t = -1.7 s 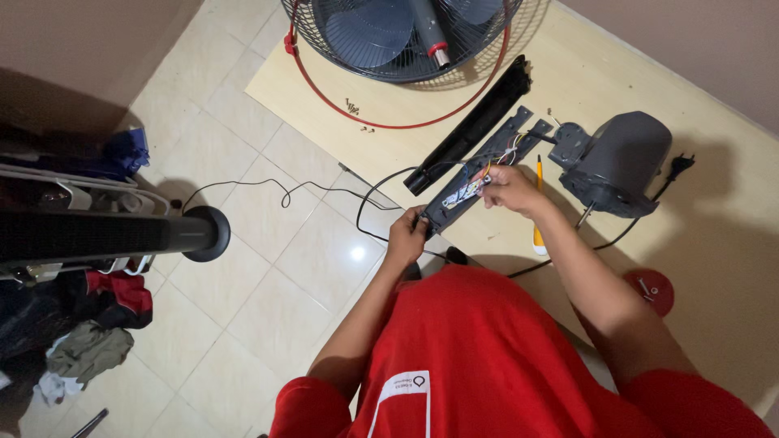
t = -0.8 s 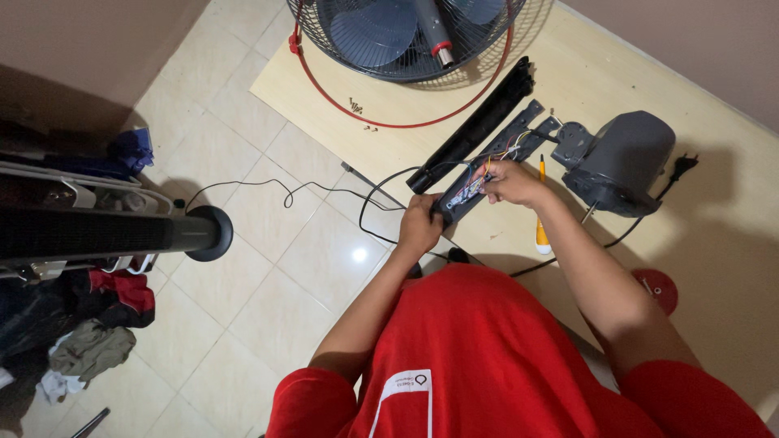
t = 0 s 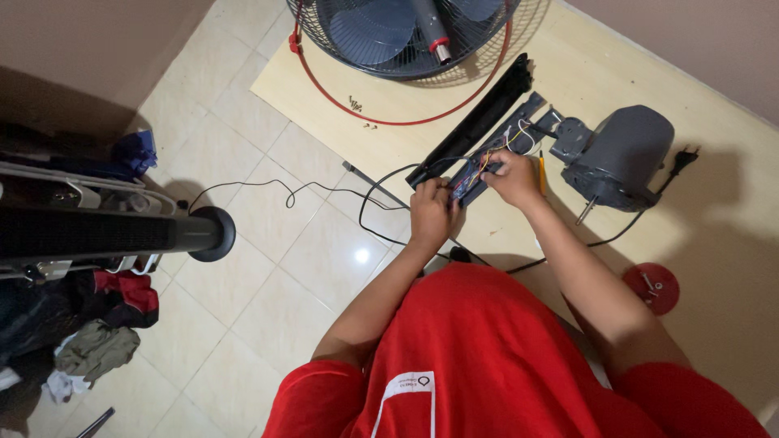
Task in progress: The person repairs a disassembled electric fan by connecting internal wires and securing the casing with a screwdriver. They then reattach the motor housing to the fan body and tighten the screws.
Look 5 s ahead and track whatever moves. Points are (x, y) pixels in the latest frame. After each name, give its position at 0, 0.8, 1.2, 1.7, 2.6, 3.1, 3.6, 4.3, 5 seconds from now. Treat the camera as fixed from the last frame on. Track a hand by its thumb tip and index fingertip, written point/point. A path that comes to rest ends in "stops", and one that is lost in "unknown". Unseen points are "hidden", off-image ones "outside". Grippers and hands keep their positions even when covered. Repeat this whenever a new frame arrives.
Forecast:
left hand: (456, 202)/(451, 191) (453, 203)/(449, 195) (453, 202)/(451, 198) (450, 205)/(448, 201) (459, 204)/(453, 189) (465, 197)/(457, 189) (470, 200)/(459, 193) (460, 185)/(461, 183) (465, 191)/(463, 185)
right hand: (483, 177)/(487, 162) (484, 171)/(483, 168) (484, 166)/(482, 168) (482, 167)/(479, 166) (483, 167)/(479, 165) (498, 178)/(506, 169) (481, 186)/(480, 184) (484, 192)/(483, 187) (481, 195)/(483, 189)

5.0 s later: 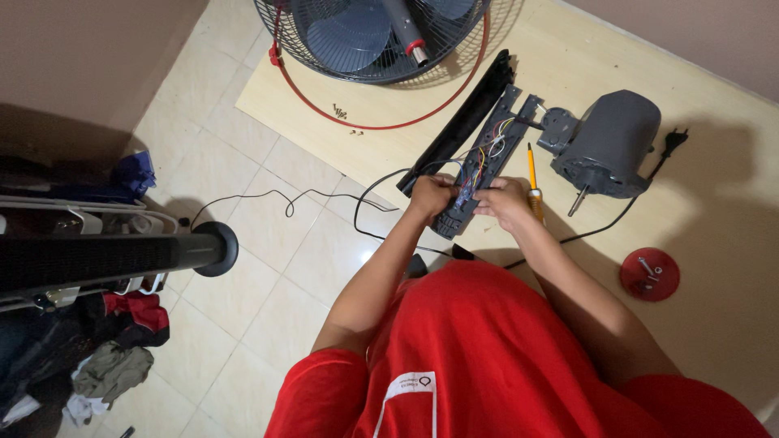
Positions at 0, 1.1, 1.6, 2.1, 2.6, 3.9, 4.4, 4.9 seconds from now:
yellow and white screwdriver: (534, 193) (534, 193) (534, 193) (534, 193) (534, 193) (521, 218) (470, 217) (444, 225)
small screw: (360, 133) (360, 133) (360, 133) (360, 133) (360, 133) hidden hidden (443, 194)
left hand: (458, 191)/(456, 186) (450, 203)/(451, 197) (452, 203)/(452, 196) (448, 202)/(448, 190) (433, 194)/(436, 183) (367, 139)/(368, 137) (394, 163)/(396, 163) (431, 187)/(437, 179)
right hand: (475, 194)/(477, 188) (472, 193)/(477, 186) (471, 194)/(478, 185) (475, 191)/(477, 186) (473, 193)/(480, 187) (534, 241)/(541, 221) (508, 245)/(501, 224) (498, 253)/(489, 234)

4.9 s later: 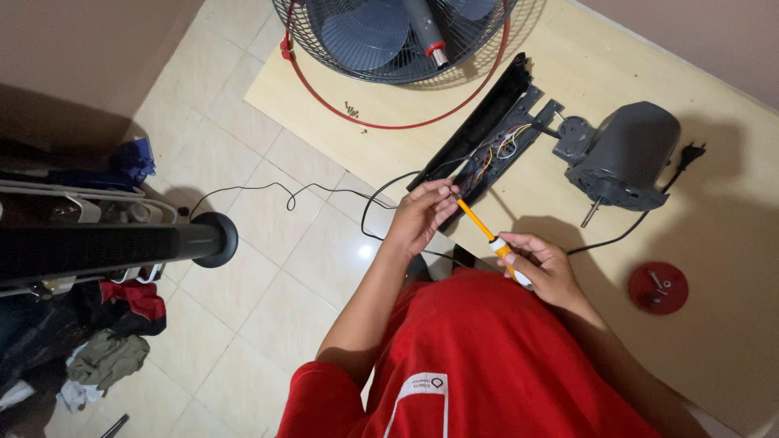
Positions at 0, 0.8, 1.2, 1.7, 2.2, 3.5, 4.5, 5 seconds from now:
yellow and white screwdriver: (497, 243) (498, 242) (500, 234) (517, 214) (507, 200) (491, 199) (472, 203) (477, 197)
left hand: (443, 190)/(449, 181) (451, 187)/(460, 184) (451, 182)/(460, 184) (463, 228)/(444, 209) (455, 224)/(447, 205) (458, 222)/(451, 201) stops
right hand: (509, 258)/(500, 239) (513, 257)/(506, 237) (508, 260)/(512, 237) (533, 231)/(532, 210) (523, 210)/(516, 200) (504, 210)/(501, 202) (481, 214)/(488, 211) (471, 205)/(469, 186)

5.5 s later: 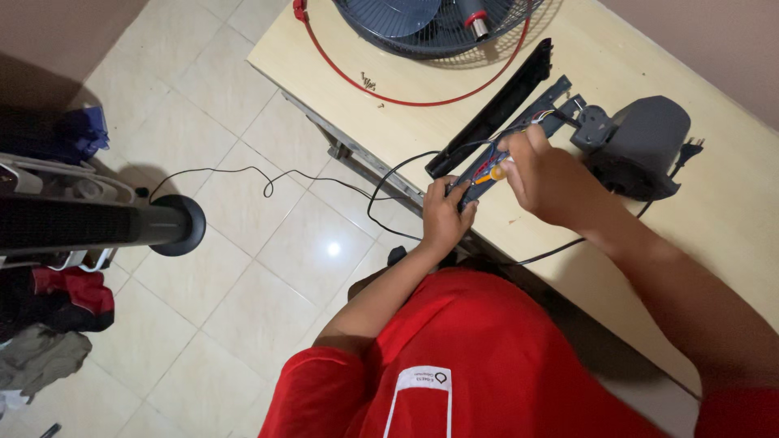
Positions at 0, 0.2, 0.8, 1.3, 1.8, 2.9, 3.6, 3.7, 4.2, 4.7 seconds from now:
right hand: (502, 166)/(507, 146) (506, 162)/(528, 153) (518, 188)/(520, 159) (524, 164)/(534, 140) (511, 159)/(549, 151) (516, 166)/(520, 138) (508, 161)/(524, 144) (510, 158)/(537, 137) (508, 159)/(536, 142) (505, 175)/(524, 151)

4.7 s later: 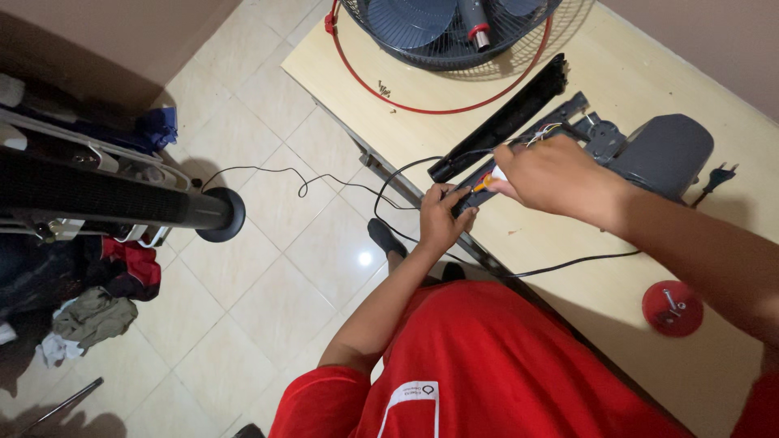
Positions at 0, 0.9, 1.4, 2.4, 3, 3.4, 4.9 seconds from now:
grey plastic switch casing: (494, 168) (497, 168) (512, 147) (527, 140) (519, 150) (523, 146) (526, 148)
right hand: (493, 189)/(514, 167) (494, 174)/(520, 160) (506, 184)/(509, 176) (495, 177)/(511, 175) (496, 208)/(497, 204) (495, 195)/(493, 183) (508, 203)/(501, 194)

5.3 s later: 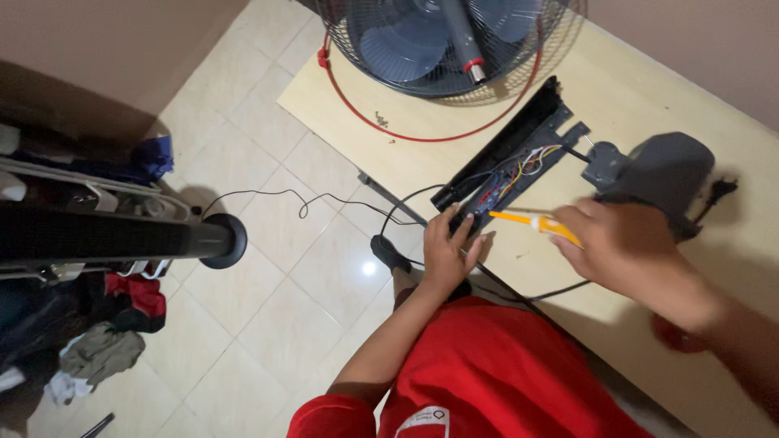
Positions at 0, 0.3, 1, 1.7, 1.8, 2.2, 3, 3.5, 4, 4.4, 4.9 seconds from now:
yellow and white screwdriver: (539, 224) (561, 248) (570, 267) (550, 265) (546, 266) (534, 267) (539, 262) (592, 242) (583, 211) (571, 192) (557, 184)
small screw: (392, 141) (392, 141) (437, 178) (489, 221) (488, 222) (476, 222) (498, 199) (542, 174) (525, 170) hidden hidden
left hand: (482, 236)/(468, 214) (400, 160)/(390, 150) (381, 143)/(377, 133) (472, 212)/(479, 209) (471, 216)/(477, 212) (461, 216)/(468, 213) (481, 213)/(490, 210) (504, 203)/(490, 185) (498, 200)/(504, 184) (499, 204)/(505, 193) (499, 207)/(505, 194)
right hand: (553, 240)/(558, 221) (577, 266)/(584, 250) (583, 287)/(591, 269) (568, 286)/(570, 272) (563, 287)/(565, 273) (548, 288)/(553, 274) (557, 285)/(549, 277) (604, 263)/(606, 253) (595, 223)/(605, 215) (582, 204)/(589, 194) (567, 196)/(573, 184)

